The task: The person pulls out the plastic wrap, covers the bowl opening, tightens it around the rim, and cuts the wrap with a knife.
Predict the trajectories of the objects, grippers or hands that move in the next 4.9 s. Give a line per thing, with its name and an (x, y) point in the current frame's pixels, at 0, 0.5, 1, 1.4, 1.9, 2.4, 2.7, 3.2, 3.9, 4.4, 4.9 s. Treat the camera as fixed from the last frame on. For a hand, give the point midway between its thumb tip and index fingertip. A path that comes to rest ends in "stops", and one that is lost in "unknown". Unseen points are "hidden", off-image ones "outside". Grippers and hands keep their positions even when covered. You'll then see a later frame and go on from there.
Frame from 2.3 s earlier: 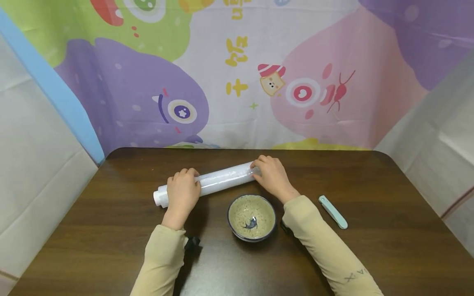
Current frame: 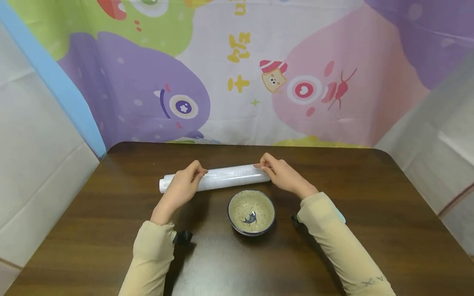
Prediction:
white roll of plastic wrap: (217, 178) (227, 178) (236, 176) (242, 177) (246, 177) stops
left hand: (203, 173) (210, 166) (216, 165) (220, 165) (223, 164) (223, 172) (223, 181) (222, 203) (220, 231) (224, 240) (226, 231)
right hand: (260, 167) (272, 164) (277, 162) (286, 161) (291, 162) (297, 172) (303, 180) (304, 201) (301, 226) (301, 232) (294, 227)

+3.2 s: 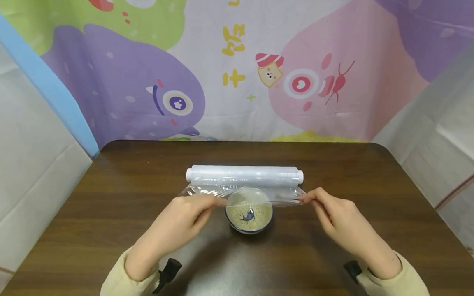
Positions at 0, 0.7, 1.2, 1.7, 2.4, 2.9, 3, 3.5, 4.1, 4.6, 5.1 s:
left hand: (218, 202) (217, 231) (221, 239) (223, 230) (219, 213) (219, 211) (220, 211) (221, 203) (220, 202) (215, 214) (219, 212)
right hand: (302, 199) (299, 224) (299, 230) (293, 224) (280, 203) (277, 198) (276, 198) (273, 197) (273, 194) (274, 204) (273, 205)

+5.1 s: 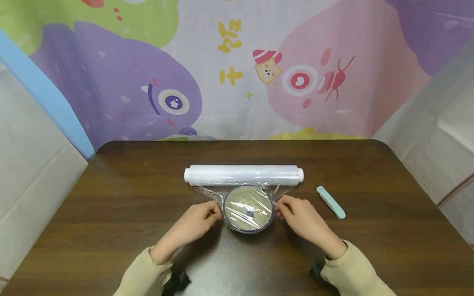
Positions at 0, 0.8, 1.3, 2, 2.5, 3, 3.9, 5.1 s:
white roll of plastic wrap: (244, 175) (244, 175) (244, 175) (244, 175) (244, 175) (244, 173) (249, 173) (258, 183)
blue-rimmed ceramic bowl: (248, 209) (248, 209) (248, 209) (247, 208) (248, 209) (247, 208) (242, 207) (234, 205)
left hand: (218, 213) (222, 220) (225, 222) (225, 205) (230, 201) (229, 202) (222, 200) (218, 196)
right hand: (273, 205) (273, 200) (270, 204) (280, 194) (260, 159) (241, 169) (251, 170) (260, 180)

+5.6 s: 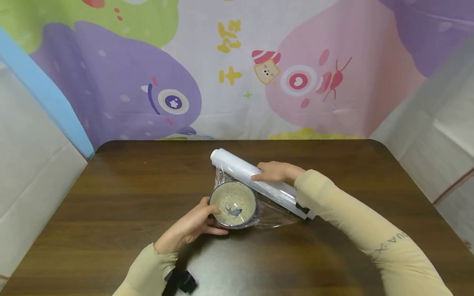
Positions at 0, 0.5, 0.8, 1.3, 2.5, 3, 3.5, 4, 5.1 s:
white roll of plastic wrap: (258, 181) (268, 187) (274, 190) (279, 195) (285, 204) stops
mint green folding knife: (330, 201) (330, 201) (330, 201) (330, 201) (330, 201) (330, 201) (328, 201) (326, 204) (279, 178)
left hand: (218, 203) (214, 198) (215, 197) (214, 193) (214, 187) (214, 185) (213, 180) (217, 173) (261, 183)
right hand: (252, 173) (261, 179) (267, 181) (272, 185) (278, 195) (283, 189) (310, 189) (315, 195) (269, 172)

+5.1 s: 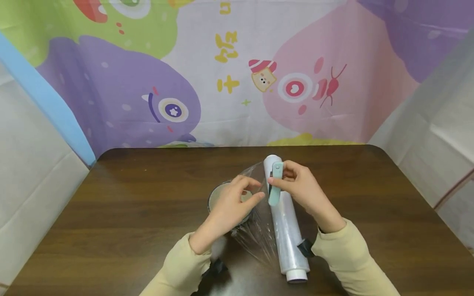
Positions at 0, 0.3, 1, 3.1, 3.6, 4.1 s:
mint green folding knife: (276, 183) (268, 190) (260, 189) (261, 213) (280, 183) (280, 165)
right hand: (267, 177) (260, 184) (255, 181) (262, 222) (275, 188) (279, 170)

